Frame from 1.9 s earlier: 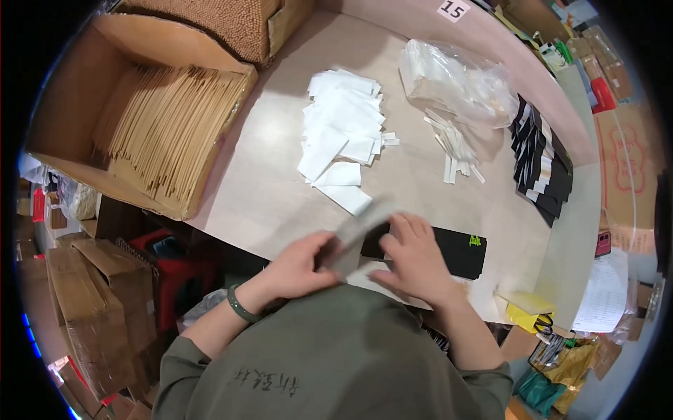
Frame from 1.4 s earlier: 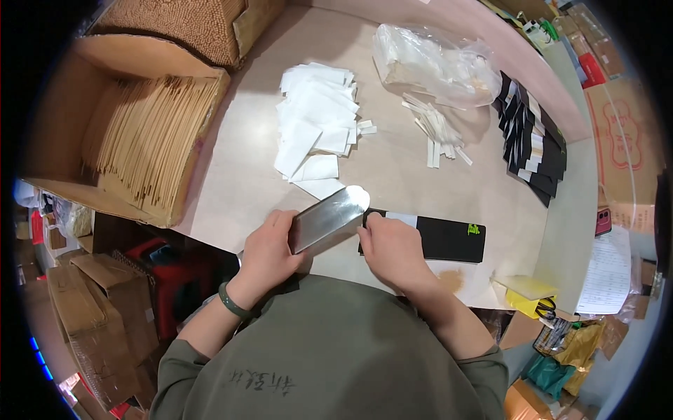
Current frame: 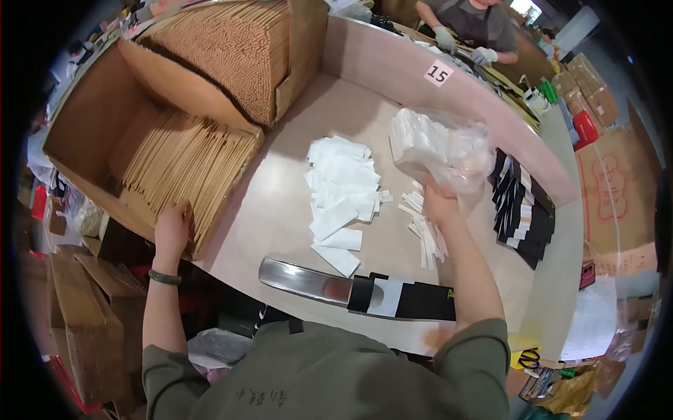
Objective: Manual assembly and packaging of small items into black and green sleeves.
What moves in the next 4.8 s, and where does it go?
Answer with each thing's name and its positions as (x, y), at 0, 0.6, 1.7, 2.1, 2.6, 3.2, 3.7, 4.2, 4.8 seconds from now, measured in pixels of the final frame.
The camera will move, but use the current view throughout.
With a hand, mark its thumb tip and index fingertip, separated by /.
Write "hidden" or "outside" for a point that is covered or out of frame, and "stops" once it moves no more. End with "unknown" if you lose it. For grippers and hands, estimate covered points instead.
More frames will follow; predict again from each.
metal scoop: (313, 285) (313, 285) (313, 285) (313, 285) (313, 285) (328, 281) (356, 280) (333, 288) (311, 282)
black and green sleeve: (408, 300) (408, 300) (408, 300) (408, 300) (403, 304) (441, 299) (516, 256) stops
black and green sleeve: hidden hidden hidden hidden hidden hidden (428, 298) (409, 297) (410, 299)
pair of wooden chopsticks: hidden (173, 149) (330, 242) (304, 216) (329, 283) hidden hidden hidden hidden
folded white napkin: hidden hidden hidden (385, 208) (399, 204) stops
left hand: (186, 210)/(184, 204) (193, 213)/(192, 211) (307, 273)/(287, 261) (272, 254)/(273, 262) (302, 278)/(300, 273) (304, 286)/(304, 263) (328, 312)/(323, 296) (308, 303)/(325, 263) (193, 205)/(190, 197)
right hand: (425, 191)/(427, 189) (350, 223)/(349, 219) (337, 290)/(339, 284) (337, 269)/(340, 263) (349, 311)/(359, 300) (386, 292)/(391, 288) (369, 304)/(382, 290) (362, 275)/(368, 277) (420, 251)/(427, 253)

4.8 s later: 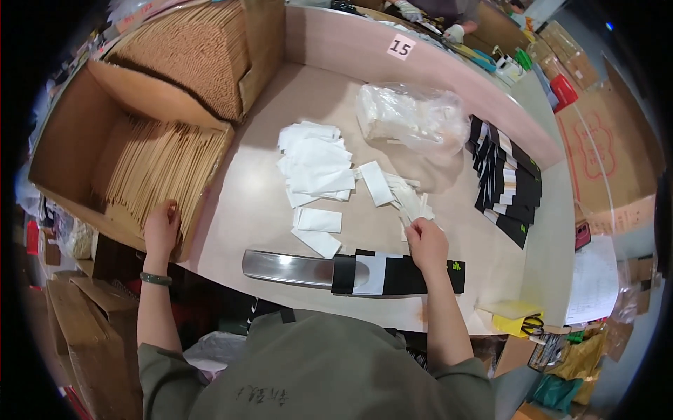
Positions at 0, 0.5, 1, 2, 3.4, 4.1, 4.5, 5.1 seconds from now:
metal scoop: (301, 271) (301, 271) (301, 271) (301, 271) (311, 279) (287, 270) stops
black and green sleeve: (397, 276) (397, 276) (397, 276) (398, 275) (505, 229) stops
pair of wooden chopsticks: hidden (144, 202) (238, 202) hidden hidden hidden hidden hidden
folded white napkin: (375, 183) (380, 181) (293, 264) hidden hidden hidden hidden hidden
folded white napkin: (319, 220) (319, 220) (319, 220) (319, 220) (319, 220) (319, 220) (320, 222) (300, 267)
left hand: (176, 212)/(173, 205) (193, 230)/(192, 224) (223, 253)/(225, 247) (331, 276)/(326, 260) (300, 297)/(310, 261) (173, 212)/(173, 212) (169, 213)/(169, 205) (241, 265)/(243, 265)
right hand: (404, 229)/(412, 230) (380, 198)/(382, 196) (329, 265)/(326, 261) (344, 287)/(351, 274) (337, 267)/(345, 272) (380, 217)/(382, 215) (331, 227)/(336, 226) (324, 284)/(331, 276)

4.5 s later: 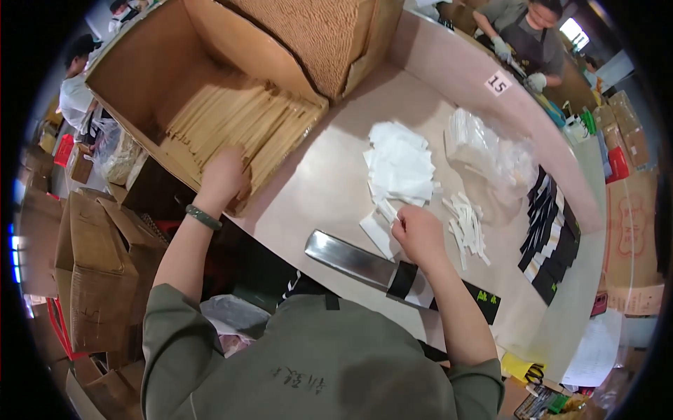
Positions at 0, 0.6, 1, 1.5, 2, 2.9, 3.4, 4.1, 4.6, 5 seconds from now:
metal scoop: (355, 261) (355, 261) (355, 261) (387, 256) (406, 247) (353, 263) stops
black and green sleeve: (440, 294) (440, 294) (438, 297) (497, 279) (539, 283) stops
pair of wooden chopsticks: hidden (349, 238) (370, 252) hidden hidden hidden hidden hidden hidden hidden
pair of wooden chopsticks: hidden hidden hidden hidden hidden hidden hidden (346, 198) (364, 236) (362, 262)
folded white napkin: (391, 219) (359, 257) hidden hidden hidden hidden hidden hidden hidden hidden
folded white napkin: (380, 235) (380, 235) (380, 235) (380, 235) (380, 235) (380, 235) (383, 212) (362, 265) (362, 265) hidden
left hand: (236, 162)/(238, 155) (300, 237)/(301, 237) (356, 242)/(354, 231) (353, 273)/(351, 251) (379, 271)/(377, 255) (242, 167)/(236, 156) (244, 171)/(240, 168) (289, 228)/(295, 229) (304, 247)/(313, 244) (334, 255)/(337, 250)
right hand: (398, 227)/(402, 228) (376, 279)/(386, 274) (386, 288)/(398, 276) (451, 278)/(455, 267) (407, 284)/(420, 287) (452, 242)/(456, 244) (391, 227)/(395, 228) (388, 269)/(394, 265) (417, 263)/(430, 254) (382, 297)/(398, 285)

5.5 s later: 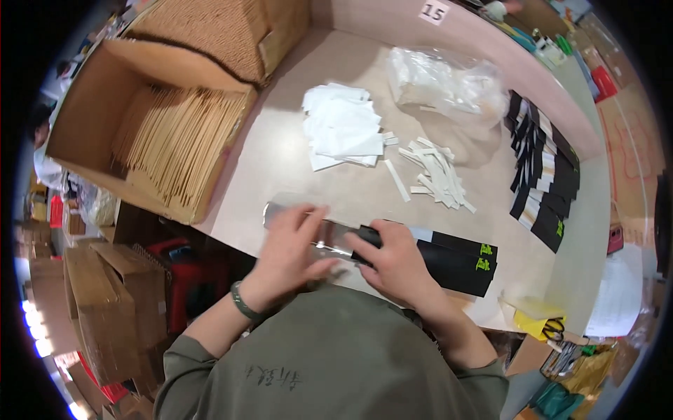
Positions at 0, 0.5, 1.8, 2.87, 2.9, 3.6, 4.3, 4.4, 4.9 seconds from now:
metal scoop: (322, 233) (403, 298) (292, 246) (292, 246) (292, 246) (323, 230) (340, 221) (341, 232) (322, 238)
black and green sleeve: (431, 264) (534, 230) (534, 230) (534, 230) (534, 230) (534, 230) hidden hidden hidden
black and green sleeve: hidden (434, 253) (434, 253) (434, 253) (430, 253) (434, 265) (537, 230) stops
black and green sleeve: hidden hidden hidden hidden hidden hidden (444, 258) (441, 257) (419, 256)
left hand: (330, 258)/(335, 216) (366, 303)/(377, 278) (198, 168)/(191, 163) (228, 219)/(232, 216) (237, 228)/(239, 226) (333, 256)/(340, 216) (326, 252)/(323, 228) (320, 253)/(318, 223) (291, 221)/(292, 184)
right hand: (361, 267)/(356, 245) (382, 273)/(387, 245) (378, 157)/(378, 150) (362, 269)/(373, 257) (362, 271)/(374, 259) (366, 264)/(359, 247) (382, 251)/(400, 251) (376, 246)/(392, 250) (412, 201)/(421, 200)

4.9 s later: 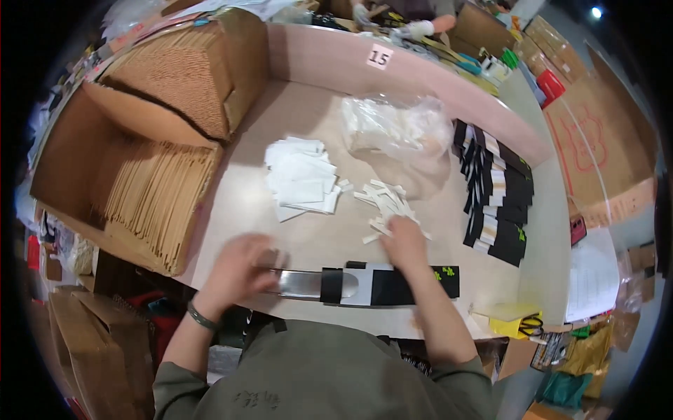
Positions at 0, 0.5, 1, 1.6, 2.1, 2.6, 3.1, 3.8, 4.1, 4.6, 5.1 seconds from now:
metal scoop: (297, 285) (277, 286) (277, 286) (277, 286) (304, 285) (331, 276) (304, 290) (284, 284) stops
black and green sleeve: (385, 287) (385, 287) (385, 287) (387, 293) (416, 272) (498, 247) stops
black and green sleeve: hidden hidden hidden hidden hidden (408, 287) (391, 288) (390, 289) (390, 289) (390, 289) (389, 298)
pair of wooden chopsticks: hidden hidden (173, 232) (307, 278) hidden hidden hidden hidden hidden hidden hidden
pair of wooden chopsticks: hidden hidden hidden hidden hidden hidden hidden hidden hidden (276, 258) (310, 271)
folded white napkin: hidden hidden hidden hidden hidden hidden hidden hidden (297, 231) (294, 282) hidden
left hand: (266, 272)/(265, 238) (184, 242)/(185, 242) (187, 246)/(187, 238) (288, 278)/(287, 269) (280, 293)/(274, 275) (312, 308)/(307, 291) (299, 307)/(307, 271) (175, 229)/(173, 229) (166, 231)/(162, 226) (232, 279)/(239, 274) (303, 273)/(300, 263)
right hand: (374, 241)/(383, 239) (323, 203)/(326, 202) (294, 290)/(301, 286) (327, 304)/(333, 288) (369, 283)/(368, 264) (351, 291)/(363, 283) (332, 282)/(340, 282) (331, 196)/(333, 194) (318, 251)/(321, 247) (317, 296)/(320, 280) (334, 302)/(341, 288)

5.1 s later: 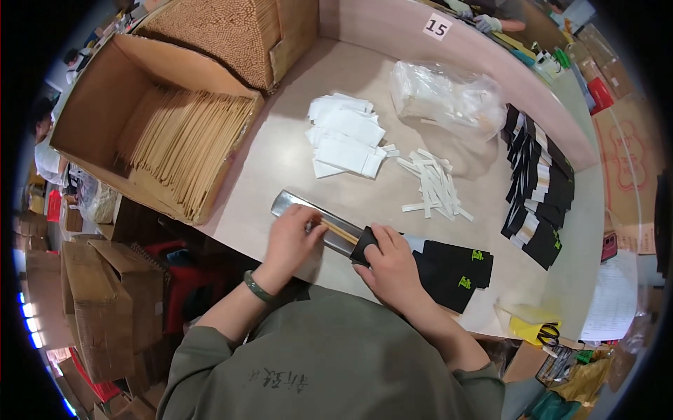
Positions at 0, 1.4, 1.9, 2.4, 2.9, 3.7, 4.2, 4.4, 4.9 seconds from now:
metal scoop: (322, 225) (329, 252) (317, 244) (317, 244) (317, 244) (327, 245) (368, 240) (342, 239) (322, 249)
black and green sleeve: (419, 273) (532, 241) (532, 241) (532, 241) (532, 241) (532, 241) hidden hidden hidden
black and green sleeve: hidden (423, 261) (420, 262) (420, 262) (426, 263) (446, 254) (533, 245) stops
black and green sleeve: hidden hidden hidden hidden hidden hidden (442, 264) (438, 262) (425, 261)
pair of wooden chopsticks: hidden hidden hidden (217, 183) (308, 241) hidden hidden hidden hidden
folded white napkin: hidden hidden hidden (326, 203) (325, 245) hidden hidden hidden hidden
left hand: (333, 234)/(332, 223) (326, 272)/(341, 233) (201, 180)/(198, 179) (227, 206)/(233, 205) (265, 236)/(264, 236) (309, 253)/(307, 227) (342, 279)/(342, 256) (319, 261)/(316, 229) (266, 195)/(262, 166)
right hand: (361, 269)/(371, 254) (364, 248)/(371, 251) (402, 182)/(406, 182) (350, 216)/(355, 216) (361, 269)/(371, 259) (385, 260)/(387, 248) (379, 265)/(396, 251) (376, 254)/(390, 259) (425, 188)/(435, 190)

